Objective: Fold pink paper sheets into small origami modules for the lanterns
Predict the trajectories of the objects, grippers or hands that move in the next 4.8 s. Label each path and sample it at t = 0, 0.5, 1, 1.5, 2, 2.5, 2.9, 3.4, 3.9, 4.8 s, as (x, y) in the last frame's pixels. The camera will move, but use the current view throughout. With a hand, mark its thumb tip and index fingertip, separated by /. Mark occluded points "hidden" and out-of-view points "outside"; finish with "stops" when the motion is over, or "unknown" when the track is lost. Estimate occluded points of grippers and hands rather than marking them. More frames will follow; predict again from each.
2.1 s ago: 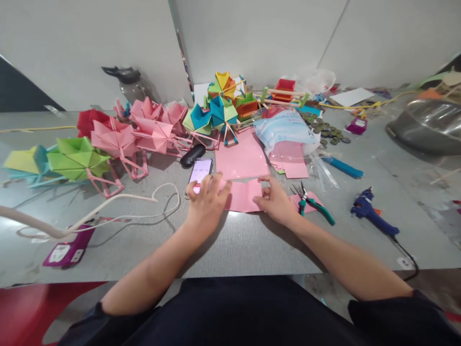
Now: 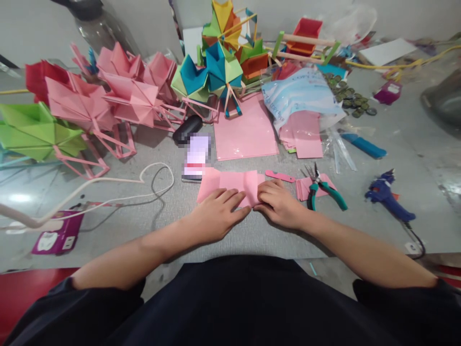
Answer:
left hand: (236, 216)/(248, 208) (235, 218)/(249, 207) (246, 236)/(250, 208) (244, 234)/(248, 210) (243, 233)/(249, 208) (243, 233)/(249, 207) (244, 233)/(246, 206) (244, 233)/(241, 195) (251, 240)/(249, 208) (250, 238)/(251, 204)
right hand: (252, 206)/(257, 209) (251, 207)/(253, 209) (250, 205)/(254, 207) (251, 206)/(256, 209) (249, 201)/(249, 204) (245, 201)/(240, 191) (244, 202)/(241, 191) (248, 200)/(244, 189) (251, 198)/(248, 191) (258, 197)/(251, 204)

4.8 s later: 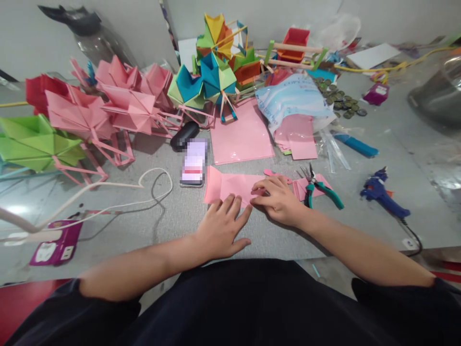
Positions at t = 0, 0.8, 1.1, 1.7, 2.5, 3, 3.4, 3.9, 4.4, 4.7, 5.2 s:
pink paper sheet with creases: (235, 188) (235, 188) (238, 196) (249, 204) (243, 195) (249, 201) (250, 204) (250, 202) stops
left hand: (250, 241)/(250, 206) (250, 240)/(249, 208) (253, 251)/(246, 225) (242, 231)/(255, 221) (223, 199)/(219, 195) (228, 219)/(234, 213) (229, 219)/(233, 215) (233, 221)/(236, 213) (236, 225)/(235, 226) (237, 224)/(237, 220) (234, 221)/(237, 206)
right hand: (257, 200)/(249, 207) (250, 187)/(240, 178) (260, 168)/(249, 162) (303, 181)/(290, 172) (247, 216)/(239, 213) (252, 236)/(236, 222) (248, 253)/(233, 224) (248, 250)/(234, 215) (250, 252)/(236, 228) (250, 252)/(234, 228) (247, 245)/(235, 211)

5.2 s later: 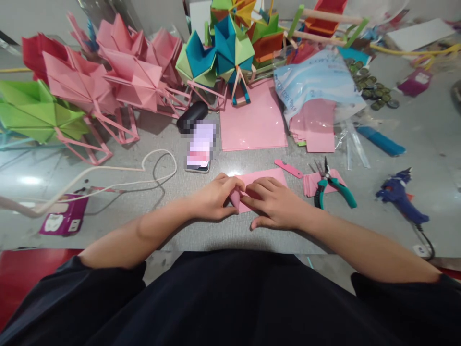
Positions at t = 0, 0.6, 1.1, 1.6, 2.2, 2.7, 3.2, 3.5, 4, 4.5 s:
left hand: (237, 210)/(242, 195) (234, 190)/(239, 193) (240, 195)/(236, 196) (240, 192)/(241, 188) (241, 183)/(239, 184) (239, 196)/(237, 190) (239, 193)/(234, 189) (234, 184)/(235, 189) (239, 192)/(235, 191) (242, 193)/(235, 192)
right hand: (249, 235)/(239, 200) (251, 226)/(247, 208) (246, 216)/(255, 212) (250, 216)/(249, 218) (252, 215)/(252, 221) (255, 215)/(253, 223) (255, 217)/(255, 225) (256, 217)/(256, 225) (252, 224)/(241, 216) (254, 239)/(238, 189)

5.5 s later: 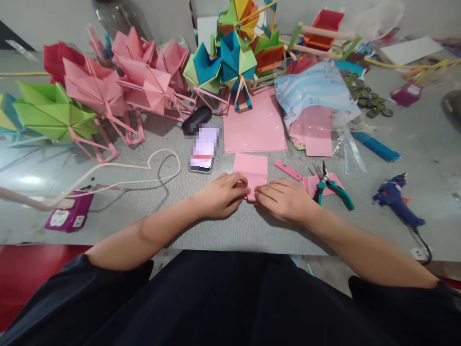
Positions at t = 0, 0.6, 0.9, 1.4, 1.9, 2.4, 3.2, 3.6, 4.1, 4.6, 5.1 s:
pink paper sheet with creases: (251, 178) (248, 190) (246, 193) (243, 195) (240, 194) (239, 194) (246, 196) (247, 198) (253, 204) (255, 206) (256, 197)
left hand: (241, 198)/(249, 195) (248, 199)/(254, 199) (251, 202)/(257, 201) (257, 209)/(258, 201) (255, 207)/(252, 204) (245, 203)/(250, 206) (253, 208)/(249, 205) (256, 210)/(251, 210) (257, 213)/(253, 215) (265, 219)/(263, 208) (251, 199)/(253, 203)
right hand: (258, 201)/(252, 197) (263, 199)/(255, 193) (267, 201)/(257, 197) (267, 201)/(258, 199) (262, 203)/(253, 200) (262, 202)/(255, 199) (260, 207)/(253, 202) (263, 212)/(255, 206) (269, 219)/(259, 212) (269, 216)/(263, 211) (269, 198)/(263, 198)

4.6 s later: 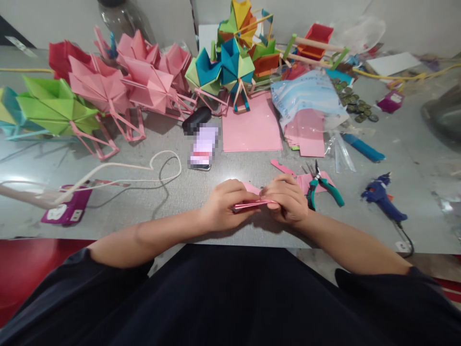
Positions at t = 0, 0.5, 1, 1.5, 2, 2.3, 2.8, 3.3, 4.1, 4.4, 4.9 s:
pink paper sheet with creases: (252, 199) (253, 191) (240, 206) (240, 201) (239, 209) (236, 207) (241, 204) (259, 169) (253, 173) (250, 177) (246, 178)
left hand: (261, 211)/(259, 201) (248, 193)/(250, 197) (251, 196)/(245, 202) (242, 197)/(232, 199) (243, 206)/(233, 208) (241, 201)/(235, 202) (237, 178)/(246, 165) (248, 182)/(244, 172) (238, 181)/(227, 157) (233, 182)/(233, 164) (240, 202)/(250, 193)
right hand: (265, 208)/(260, 205) (265, 191)/(260, 192) (256, 191)/(262, 198) (262, 181)/(266, 190) (258, 182)/(267, 195) (254, 184)/(259, 193) (259, 178)/(262, 168) (260, 178)/(260, 172) (268, 171)/(272, 175) (263, 176)/(273, 182) (263, 184)/(261, 173)

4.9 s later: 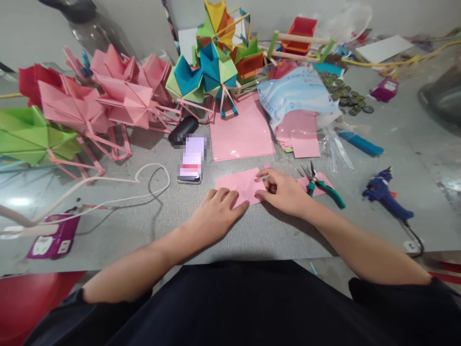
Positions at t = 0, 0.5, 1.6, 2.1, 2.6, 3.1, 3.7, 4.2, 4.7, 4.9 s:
left hand: (236, 214)/(245, 203) (244, 240)/(250, 207) (247, 237)/(253, 205) (247, 236)/(253, 204) (246, 237)/(252, 203) (246, 237)/(246, 204) (246, 240)/(243, 206) (247, 240)/(245, 205) (248, 225)/(244, 189) (248, 222)/(243, 190)
right hand: (258, 193)/(256, 181) (262, 205)/(254, 195) (256, 202)/(244, 192) (254, 200)/(241, 185) (252, 198)/(238, 186) (249, 199)/(238, 187) (243, 201)/(237, 199) (247, 202)/(245, 197) (250, 201)/(252, 194) (250, 201)/(250, 194)

